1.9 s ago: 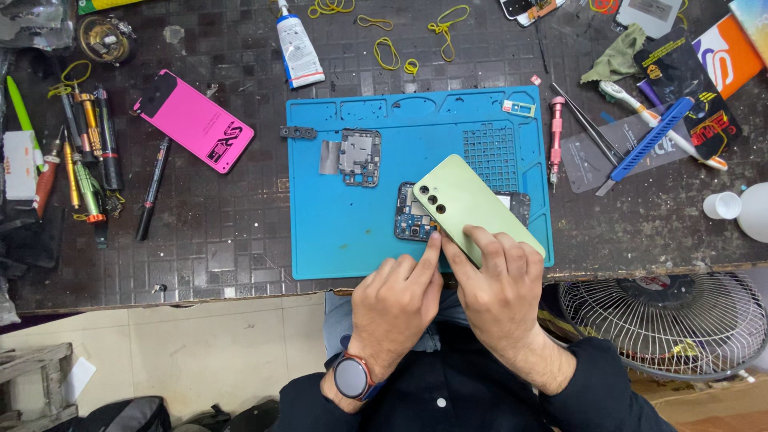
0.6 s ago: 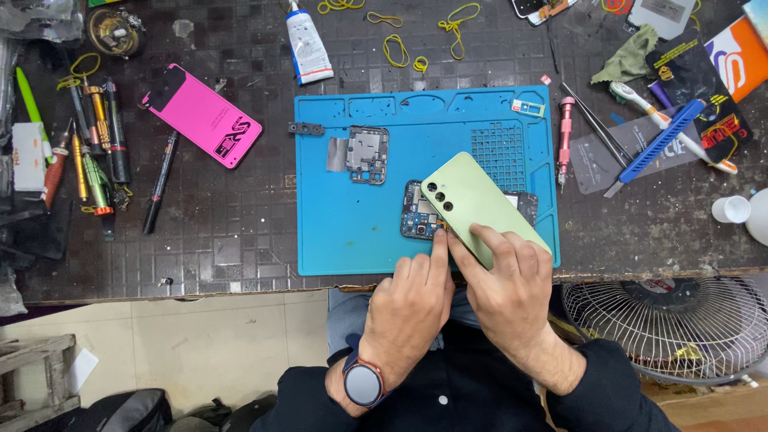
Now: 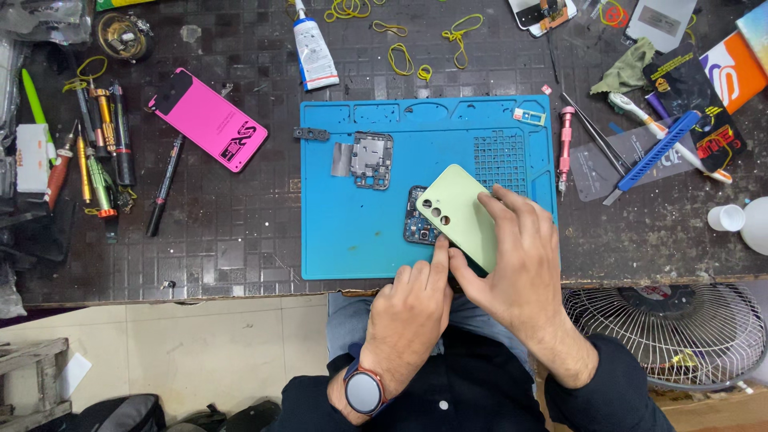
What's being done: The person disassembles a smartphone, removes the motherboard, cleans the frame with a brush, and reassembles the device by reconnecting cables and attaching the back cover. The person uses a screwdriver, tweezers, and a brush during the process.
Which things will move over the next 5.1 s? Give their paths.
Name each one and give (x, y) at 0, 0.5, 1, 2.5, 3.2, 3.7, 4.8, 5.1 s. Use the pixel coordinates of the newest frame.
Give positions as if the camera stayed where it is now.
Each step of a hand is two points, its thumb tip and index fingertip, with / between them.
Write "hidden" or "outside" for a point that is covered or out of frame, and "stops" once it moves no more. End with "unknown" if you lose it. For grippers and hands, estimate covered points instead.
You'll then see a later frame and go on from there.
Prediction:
left hand: (445, 282)/(439, 236) (435, 286)/(439, 235) (438, 280)/(438, 232) (443, 243)/(459, 243) stops

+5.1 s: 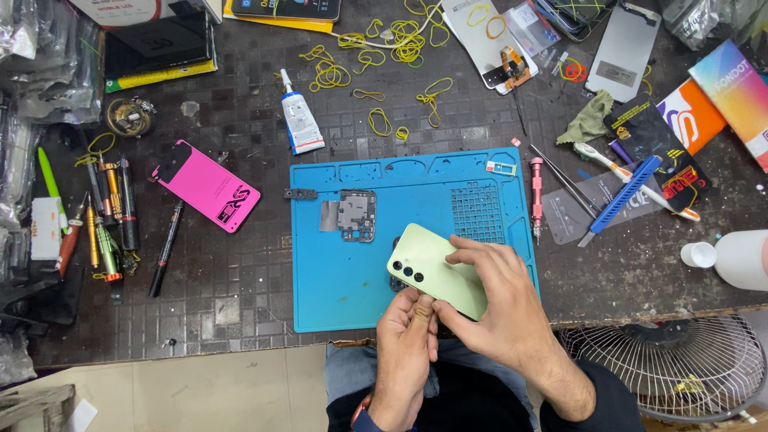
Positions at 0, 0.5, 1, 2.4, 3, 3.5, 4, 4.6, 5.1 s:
light green phone back cover: (443, 272) (442, 272) (441, 270) (440, 264) (447, 246) (411, 186) (420, 184) stops
opened smartphone body with screen: (396, 282) (396, 282) (396, 282) (396, 282) (396, 282) (396, 282) (442, 265) (454, 267) (490, 209)
left hand: (426, 294)/(439, 295) (425, 292)/(440, 294) (424, 319)/(419, 293) (450, 320)/(424, 293) (433, 318)/(412, 294) (418, 315)/(400, 293) (387, 315)/(372, 299) (374, 303)/(349, 282) (425, 194)/(428, 202)
right hand: (442, 305)/(454, 258) (444, 304)/(455, 260) (443, 305)/(454, 259) (442, 301)/(453, 257) (446, 280)/(461, 234) (415, 221)/(415, 175) (451, 289)/(456, 235) (468, 298)/(455, 234) (527, 214)/(454, 195)

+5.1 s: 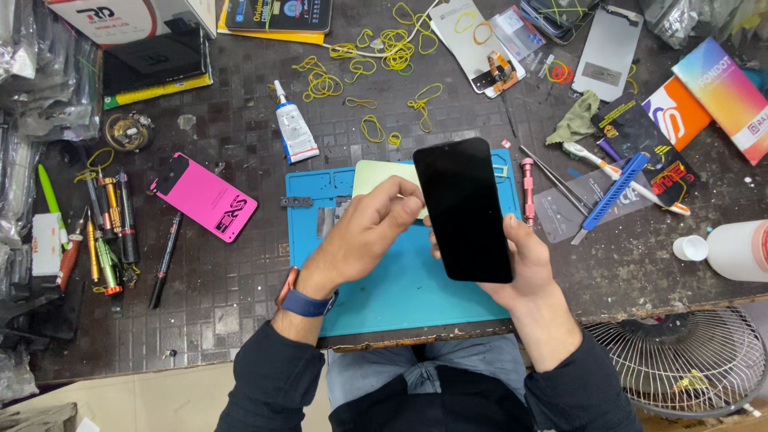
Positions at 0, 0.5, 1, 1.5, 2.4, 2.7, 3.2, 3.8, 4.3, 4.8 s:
opened smartphone body with screen: (463, 210) (464, 223) (457, 233) (438, 251) (431, 284) (430, 289) (430, 300) (434, 310) stops
left hand: (414, 203)/(418, 211) (428, 218)/(424, 227) (422, 229)/(418, 234) (395, 261)/(411, 221) (423, 277)/(437, 279) (424, 286)/(438, 288) (429, 279)/(440, 280) (424, 282)/(439, 289) (431, 303)/(444, 299) (431, 305)/(441, 298)
right hand: (513, 218)/(445, 204) (510, 221)/(442, 211) (509, 228)/(443, 217) (447, 297)/(457, 243) (417, 320)/(445, 267) (418, 323)/(439, 273) (427, 346)/(453, 274) (444, 311)/(455, 278) (459, 295)/(468, 280) (446, 304)/(448, 284)

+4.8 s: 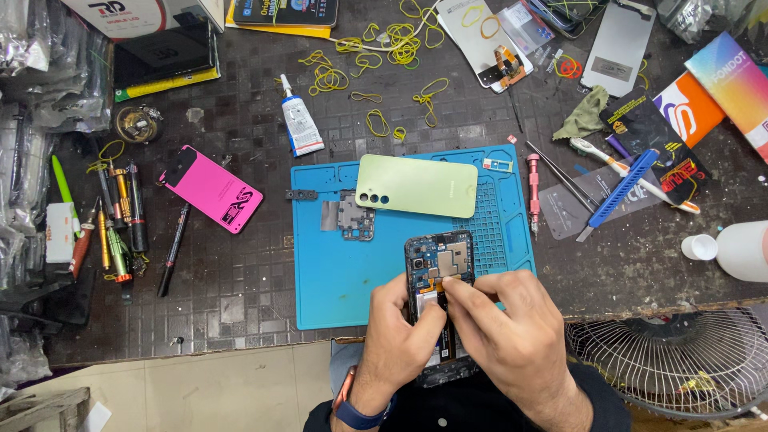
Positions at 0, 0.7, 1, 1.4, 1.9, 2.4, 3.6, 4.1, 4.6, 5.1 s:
opened smartphone body with screen: (440, 307) (443, 307) (447, 313) (445, 311) (445, 312) (441, 315) (444, 336) (438, 329) (424, 298) (435, 301)
left hand: (437, 300)/(447, 293) (440, 303)/(447, 291) (444, 307)/(447, 295) (438, 300)/(451, 284) (447, 294)/(454, 286) (449, 287)/(451, 283) (412, 297)/(444, 291) (421, 289)/(441, 285) (401, 269)/(418, 257) (414, 279)/(429, 273)
right hand: (452, 299)/(454, 278) (448, 303)/(445, 284) (448, 293)/(452, 277) (467, 283)/(478, 246) (464, 282)/(457, 263) (468, 283)/(458, 268) (454, 311)/(452, 293) (475, 309)/(446, 293) (462, 324)/(464, 278) (472, 324)/(471, 281)

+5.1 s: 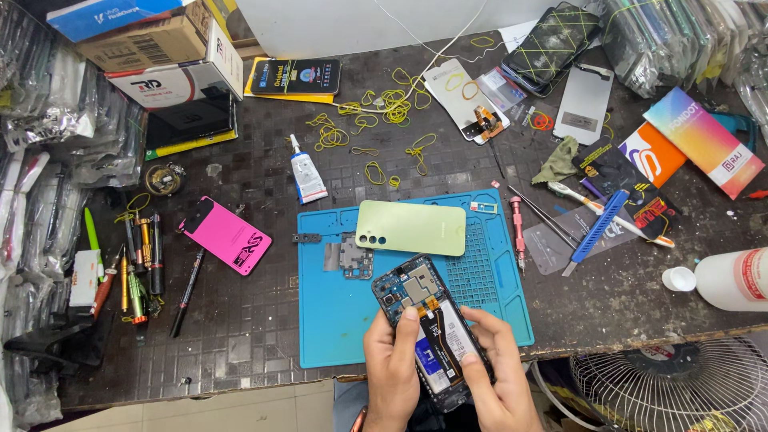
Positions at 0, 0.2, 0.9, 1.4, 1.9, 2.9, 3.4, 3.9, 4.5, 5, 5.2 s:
light green phone back cover: (410, 228) (410, 228) (410, 228) (410, 228) (410, 228) (410, 228) (410, 228) (410, 228) (410, 228) (415, 222) (447, 230)
opened smartphone body with screen: (431, 331) (432, 333) (434, 386) (424, 389) (424, 406) (424, 405) (434, 409) (427, 404) (369, 325) (382, 311) (393, 290)
left hand: (410, 310)/(425, 305) (414, 311)/(428, 308) (417, 367)/(417, 359) (407, 346)/(400, 366) (409, 379)/(398, 399) (407, 380)/(405, 379) (421, 383)/(417, 388) (412, 393)/(412, 401) (320, 328)/(343, 322) (340, 282)/(366, 275) (354, 274)/(368, 254)
right hand: (468, 354)/(465, 312) (470, 356)/(468, 314) (472, 382)/(437, 339) (465, 389)/(431, 351) (474, 405)/(439, 374) (477, 402)/(449, 373) (477, 402)/(448, 376) (462, 390)/(425, 366) (438, 293)/(445, 250) (434, 260)/(440, 209) (475, 248)/(451, 241)

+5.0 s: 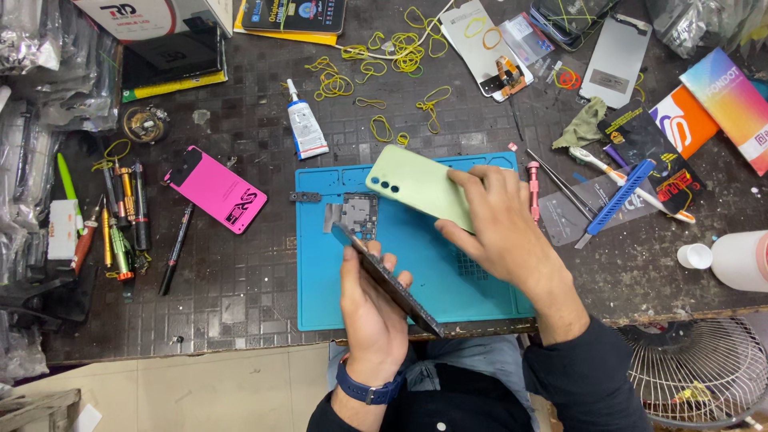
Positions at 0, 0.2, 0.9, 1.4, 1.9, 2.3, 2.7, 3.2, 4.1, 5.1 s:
light green phone back cover: (426, 186) (462, 196) (460, 235) (462, 229) (457, 233) (448, 241) (442, 258) (453, 280) (446, 263) (455, 242)
opened smartphone body with screen: (388, 281) (401, 260) (414, 275) (426, 260) (433, 259) (435, 270) (436, 281) (405, 263) stops
left hand: (343, 249)/(370, 242) (360, 241)/(373, 220) (394, 248)/(414, 215) (391, 230)/(423, 207) (431, 282)/(427, 239) (441, 309)/(427, 260) (456, 329)/(418, 281) (430, 297)/(407, 276) (414, 289)/(410, 283) (412, 288)/(414, 273)
right hand: (444, 228)/(455, 173) (495, 217)/(465, 209) (476, 272)/(477, 231) (471, 275)/(495, 226) (473, 278)/(493, 226) (473, 280)/(482, 227) (468, 290)/(468, 238) (489, 290)/(471, 268) (463, 297)/(477, 250) (429, 286)/(431, 273)

